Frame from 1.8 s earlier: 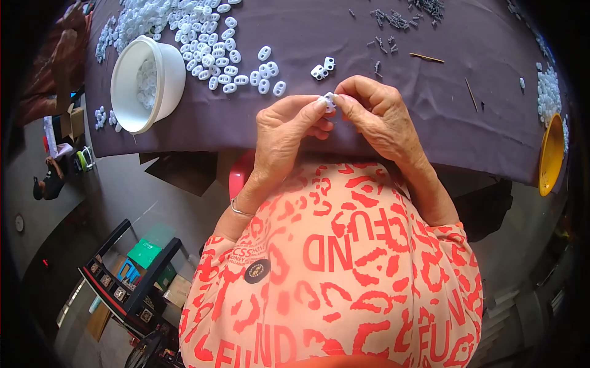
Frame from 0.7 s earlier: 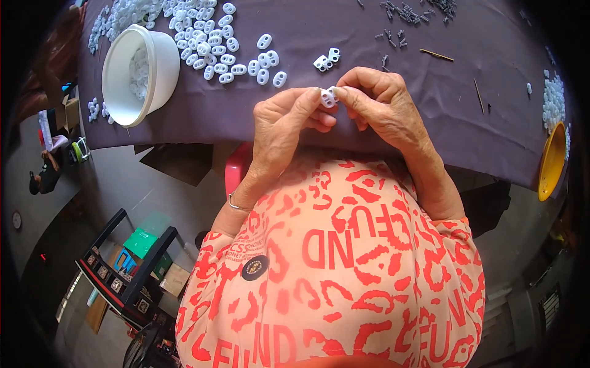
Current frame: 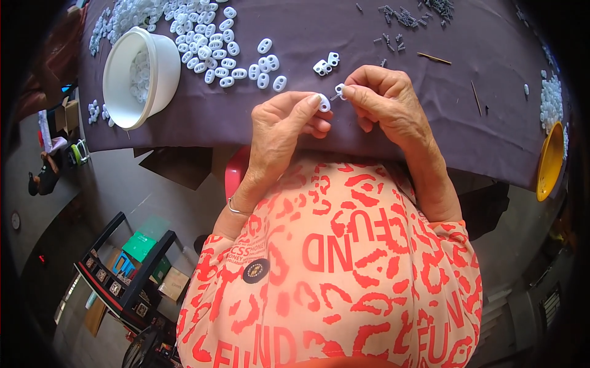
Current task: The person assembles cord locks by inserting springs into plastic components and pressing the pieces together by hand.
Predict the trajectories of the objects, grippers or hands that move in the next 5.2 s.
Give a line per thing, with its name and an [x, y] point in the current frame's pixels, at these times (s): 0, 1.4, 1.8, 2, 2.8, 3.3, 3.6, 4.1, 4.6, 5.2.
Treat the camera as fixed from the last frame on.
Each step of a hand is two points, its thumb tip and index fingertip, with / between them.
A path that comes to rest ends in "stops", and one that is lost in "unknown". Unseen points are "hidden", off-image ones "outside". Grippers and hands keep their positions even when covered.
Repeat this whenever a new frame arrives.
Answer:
white cord lock plunger: [340, 90] [341, 90] [342, 89] [336, 95] [335, 98] [335, 101] [341, 99] [336, 105] stops
white oval cord lock housing: [323, 103] [319, 85] stops
small metal spring: [334, 98] [333, 95] [331, 96] [330, 97] hidden hidden hidden [333, 112] [332, 110] [329, 107]
left hand: [314, 98]/[323, 100] [321, 99]/[324, 96] [321, 101]/[326, 95] [321, 101]/[326, 93] [315, 101]/[323, 96] [310, 105]/[316, 100] [314, 101]/[320, 91] [327, 116]/[322, 92] [328, 121]/[320, 95] [329, 112]/[324, 98]
right hand: [343, 86]/[346, 95] [347, 92]/[344, 95] [347, 90]/[344, 94] [342, 96]/[338, 98] [341, 101]/[342, 99] [342, 104]/[343, 102] [346, 102]/[345, 101] [343, 106]/[342, 107] [341, 112]/[344, 112] [343, 110]/[339, 113]

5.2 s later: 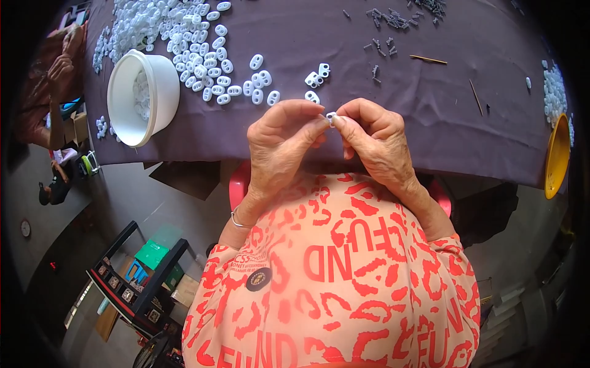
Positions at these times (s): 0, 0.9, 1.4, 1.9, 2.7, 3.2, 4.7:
white cord lock plunger: [331, 119] [344, 104] [359, 98] [348, 114] [332, 130] [338, 120] [340, 116]
small metal spring: [324, 118] [331, 92] [338, 86] [336, 115] [325, 128] [333, 124] hidden
left hand: [323, 123]/[319, 109] [312, 112]/[303, 98] [325, 88]/[324, 77] [329, 120]/[327, 106] [323, 136]/[321, 118] [325, 127]/[321, 106] [327, 117]/[330, 120]
right hand: [337, 120]/[335, 123] [349, 104]/[344, 109] [364, 100]/[357, 101] [354, 115]/[351, 116] [340, 130]/[341, 130] [343, 121]/[339, 125] [346, 117]/[341, 119]

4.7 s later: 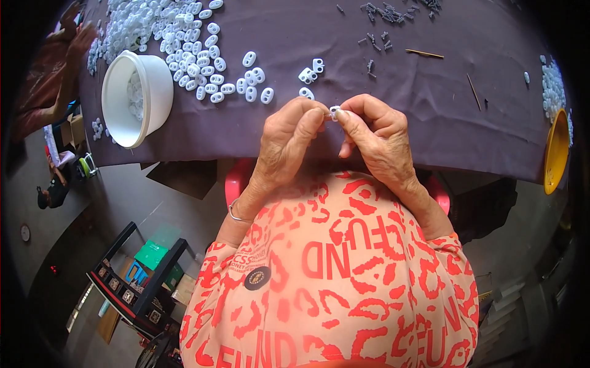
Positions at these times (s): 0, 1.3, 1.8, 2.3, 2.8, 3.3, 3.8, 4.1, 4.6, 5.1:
white cord lock plunger: [335, 112] [335, 105] [335, 106] [342, 101] [343, 107] [339, 112] [338, 115] [338, 119] [331, 122] [329, 122]
white oval cord lock housing: [306, 94] [306, 94] [306, 94] [307, 91] [316, 112] [318, 120] [321, 123] [324, 126] stops
small metal spring: hidden hidden [325, 112] [333, 106] [333, 112] [329, 117] [330, 120] [331, 124] hidden hidden
left hand: [322, 114]/[325, 117] [328, 112]/[328, 110] [326, 118]/[322, 111] [310, 97]/[297, 85] [308, 109]/[310, 98] [308, 118]/[313, 105] [312, 119]/[316, 107] [315, 123]/[318, 111] stops
right hand: [341, 113]/[337, 115] [342, 104]/[337, 108] [341, 105]/[337, 110] [349, 102]/[342, 105] [350, 108]/[342, 110] [345, 114]/[341, 118] [344, 116]/[341, 120] [343, 119]/[343, 123] [338, 124]/[339, 126] [336, 124]/[337, 126]

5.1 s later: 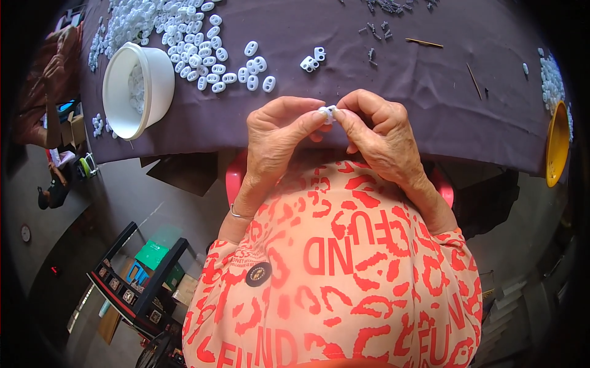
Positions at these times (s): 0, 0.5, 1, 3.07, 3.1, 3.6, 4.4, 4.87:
white cord lock plunger: [332, 110] [331, 110] [330, 110] [323, 98] [322, 98] [319, 93] [343, 77] [350, 64]
white oval cord lock housing: [326, 115] [326, 115] [327, 114] [318, 101] [317, 101] [312, 97] [323, 85] [327, 78]
small metal spring: hidden hidden hidden hidden hidden hidden [336, 82] [341, 67]
left hand: [319, 115]/[320, 104] [320, 113]/[321, 106] [323, 113]/[322, 105] [311, 100]/[313, 95] [311, 100]/[312, 95] [306, 95]/[307, 91] [318, 83]/[314, 80] [321, 73]/[320, 69]
right hand: [339, 112]/[340, 115] [338, 109]/[336, 114] [336, 110]/[334, 116] [328, 98]/[326, 104] [327, 97]/[325, 104] [325, 97]/[321, 93] [346, 77]/[342, 80] [353, 62]/[350, 63]

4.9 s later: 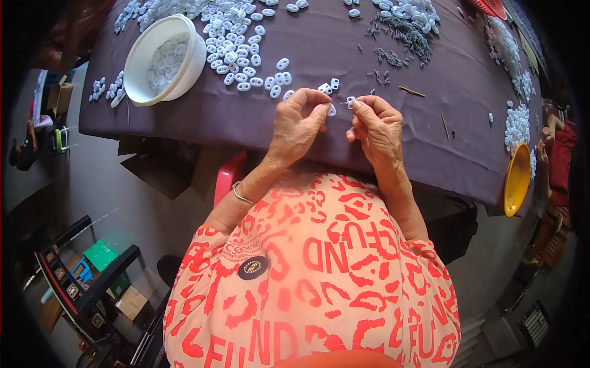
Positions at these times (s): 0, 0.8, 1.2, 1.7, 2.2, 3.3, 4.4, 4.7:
white cord lock plunger: [351, 102] [354, 101] [353, 97] [351, 100] hidden [339, 111] [358, 105] [359, 106]
left hand: [327, 105]/[327, 102] [343, 106]/[341, 104] [344, 103]/[340, 107] [343, 105]/[340, 108] [339, 117]/[337, 119] [331, 120]/[329, 116] [325, 92]/[313, 86] [333, 91]/[328, 82]
right hand: [355, 101]/[351, 102] [353, 102]/[352, 102] [354, 99]/[352, 99] [354, 100]/[350, 101] [348, 116]/[344, 117] [342, 114]/[337, 113] [360, 107]/[355, 108] [361, 107]/[357, 107]

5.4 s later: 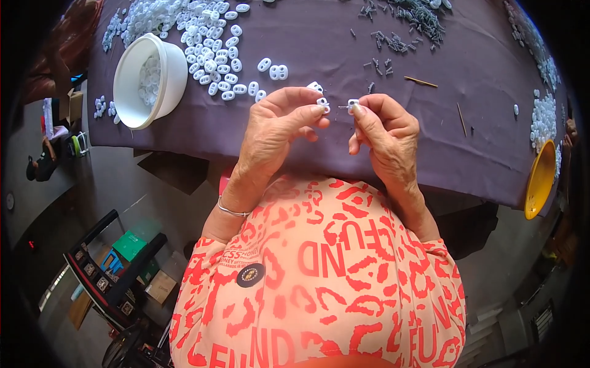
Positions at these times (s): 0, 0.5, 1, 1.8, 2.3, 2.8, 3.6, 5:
white cord lock plunger: [353, 106] [345, 105] [361, 103] [355, 106] [343, 106] [339, 116] [349, 115] [334, 127]
small metal spring: [343, 107] [336, 107] [352, 105] [346, 107] [332, 109] [329, 119] [339, 118] [326, 131]
white cord lock plunger: [323, 105] [315, 96] [304, 58] stops
white oval cord lock housing: [274, 73] [274, 73] [274, 73] [280, 71] [314, 113] [318, 120] [302, 106] [313, 129]
left hand: [316, 107]/[317, 97] [311, 99]/[310, 89] [243, 77]/[236, 69] [281, 73]/[277, 67] [303, 110]/[312, 101] [302, 117]/[313, 112] [298, 119]/[300, 110] [308, 132]/[310, 122]
right hand: [358, 107]/[351, 106] [348, 108]/[343, 108] [363, 106]/[358, 106] [357, 109]/[352, 109] [348, 109]/[343, 109] [345, 116]/[341, 121] [353, 119]/[347, 118] [338, 129]/[337, 133]

